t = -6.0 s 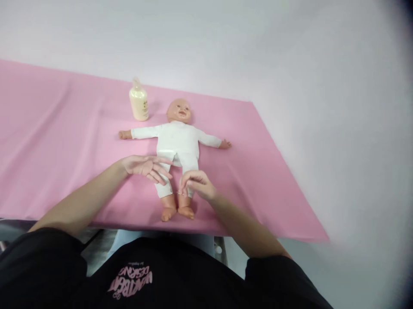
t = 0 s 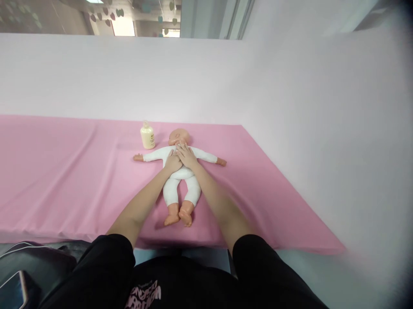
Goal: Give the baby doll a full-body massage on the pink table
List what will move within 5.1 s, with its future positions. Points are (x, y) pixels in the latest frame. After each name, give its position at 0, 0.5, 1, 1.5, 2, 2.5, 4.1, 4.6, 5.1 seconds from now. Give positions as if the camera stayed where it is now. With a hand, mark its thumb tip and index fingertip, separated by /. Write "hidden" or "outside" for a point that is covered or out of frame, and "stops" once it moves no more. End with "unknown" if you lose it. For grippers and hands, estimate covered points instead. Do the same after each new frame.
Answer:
left hand: (183, 155)/(185, 152) (181, 160)/(181, 150) (177, 165)/(180, 161) (180, 155)/(178, 146) (161, 154)/(156, 149) (176, 164)/(177, 157) (180, 155)/(179, 159) (180, 151)/(178, 154) (181, 155)/(177, 153)
right hand: (178, 151)/(175, 144) (180, 158)/(182, 149) (183, 162)/(178, 160) (183, 154)/(186, 146) (201, 154)/(203, 149) (187, 162)/(184, 158) unknown

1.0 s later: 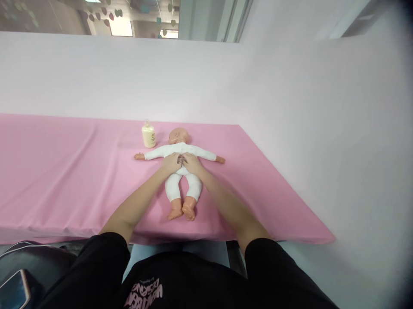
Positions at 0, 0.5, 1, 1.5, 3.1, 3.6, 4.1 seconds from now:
left hand: (179, 163)/(181, 159) (181, 154)/(179, 145) (163, 153)/(157, 148) (177, 163)/(178, 156) (181, 154)/(179, 157) (180, 150)/(179, 153) (182, 154)/(178, 152)
right hand: (184, 160)/(179, 159) (184, 153)/(187, 145) (201, 153)/(204, 148) (188, 160)/(185, 157) unknown

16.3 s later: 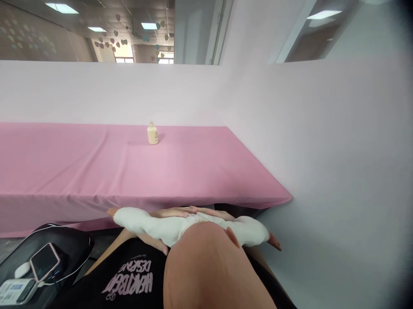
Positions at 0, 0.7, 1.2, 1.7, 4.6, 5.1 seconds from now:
baby doll in white outfit: hidden hidden hidden (186, 161) (182, 152) (182, 152)

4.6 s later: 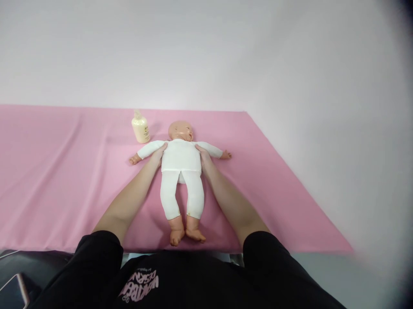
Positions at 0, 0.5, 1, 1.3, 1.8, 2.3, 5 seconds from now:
left hand: (175, 132)/(185, 132) (170, 145)/(173, 148) (172, 155)/(172, 163) (156, 136)/(159, 141) (150, 113)/(146, 106) (196, 135)/(196, 129) (175, 133)/(175, 123)

